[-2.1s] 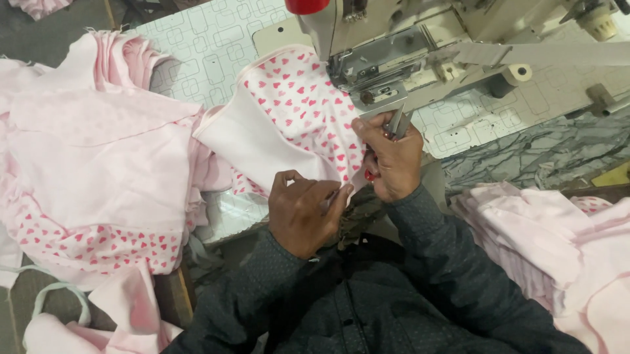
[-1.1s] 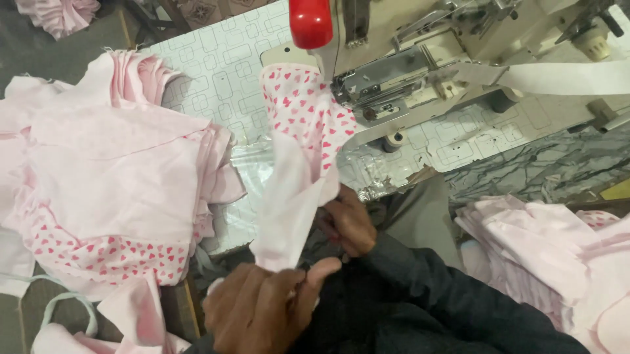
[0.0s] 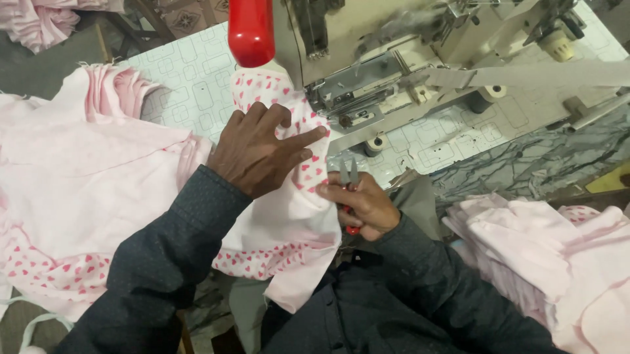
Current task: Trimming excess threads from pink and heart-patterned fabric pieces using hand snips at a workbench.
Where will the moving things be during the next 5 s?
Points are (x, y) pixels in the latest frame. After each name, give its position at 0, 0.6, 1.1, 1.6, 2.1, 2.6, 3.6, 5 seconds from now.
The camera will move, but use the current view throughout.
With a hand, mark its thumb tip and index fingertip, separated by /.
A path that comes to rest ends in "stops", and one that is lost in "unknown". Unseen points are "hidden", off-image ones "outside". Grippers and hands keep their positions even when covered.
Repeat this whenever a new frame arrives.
red-handled thread snips: (349, 192) (384, 159) (390, 170) (381, 180) (406, 173) (368, 165) (368, 161) (325, 204)
pink heart-patterned fabric piece: (290, 192) (311, 172) (300, 165) (304, 171) (301, 170) (267, 117) (283, 139) (259, 109)
left hand: (307, 150)/(319, 132) (289, 124)/(295, 108) (235, 98)/(214, 89) (277, 181)/(316, 165) (312, 188)/(292, 156) (235, 119)/(220, 110) (309, 177)/(303, 123) (265, 90)/(255, 53)
right hand: (324, 187)/(322, 191) (349, 166)/(353, 154) (353, 153)/(360, 145) (348, 182)/(341, 171) (366, 170)/(366, 165) (335, 151)/(341, 145) (340, 152)/(339, 151) (302, 206)/(295, 212)

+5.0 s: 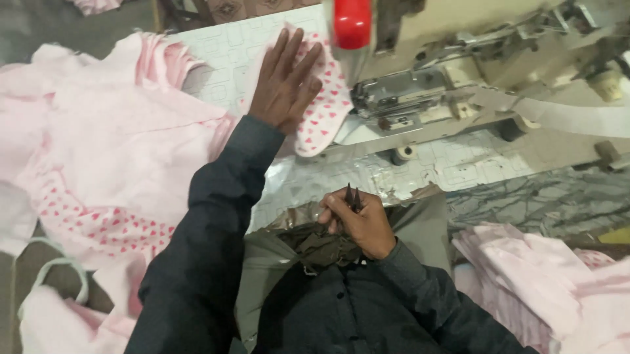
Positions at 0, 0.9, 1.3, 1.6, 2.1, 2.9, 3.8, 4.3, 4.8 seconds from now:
red-handled thread snips: (353, 202) (273, 184) (392, 180) (404, 162) (408, 163) (408, 159) (343, 200) (332, 203) (342, 203)
pink heart-patterned fabric piece: (310, 98) (328, 61) stops
pink heart-patterned fabric piece: (123, 177) (171, 191) (292, 206) (312, 187) (316, 189) (321, 189) (296, 178) stops
left hand: (317, 83)/(315, 46) (176, 150)/(187, 153) (330, 114)/(325, 108) (346, 102)/(340, 92) (356, 125)/(352, 113) (353, 123)/(349, 108) (355, 149)/(372, 111) (347, 177)/(372, 135) (350, 175)/(373, 127)
right hand: (331, 199)/(321, 204) (214, 201)/(232, 134) (343, 185)/(348, 177) (368, 149)/(369, 154) (382, 151)/(376, 159) (381, 146)/(375, 150) (322, 179)/(322, 185) (307, 187)/(310, 203) (318, 183)/(323, 203)

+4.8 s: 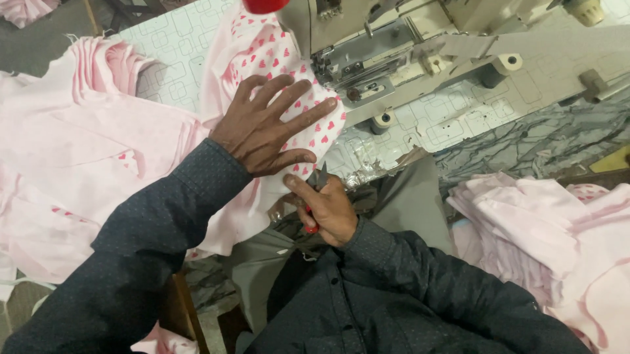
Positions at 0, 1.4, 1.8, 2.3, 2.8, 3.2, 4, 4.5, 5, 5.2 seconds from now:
red-handled thread snips: (315, 192) (358, 154) (374, 165) (378, 167) (377, 163) (377, 163) (331, 182) (348, 153) (374, 130) (370, 136)
pink heart-patterned fabric piece: (258, 177) (293, 151) (282, 162) (281, 159) (264, 140) (247, 124) (236, 118) (242, 133) (285, 151) (282, 144)
left hand: (316, 161)/(332, 104) (257, 171)/(274, 140) (225, 200)/(235, 206) (205, 205)/(213, 219) (161, 168)/(184, 190) (128, 161)/(165, 163) (122, 151)/(145, 155) (180, 208)/(186, 213) (302, 242)/(312, 246) (298, 228)/(305, 224)
right hand: (286, 175)/(295, 195) (324, 154)/(332, 151) (338, 166)/(345, 161) (339, 172)/(345, 165) (344, 170)/(348, 157) (343, 167)/(342, 158) (310, 164)/(308, 161) (326, 143)/(327, 140) (335, 117)/(350, 124) (329, 125)/(343, 123)

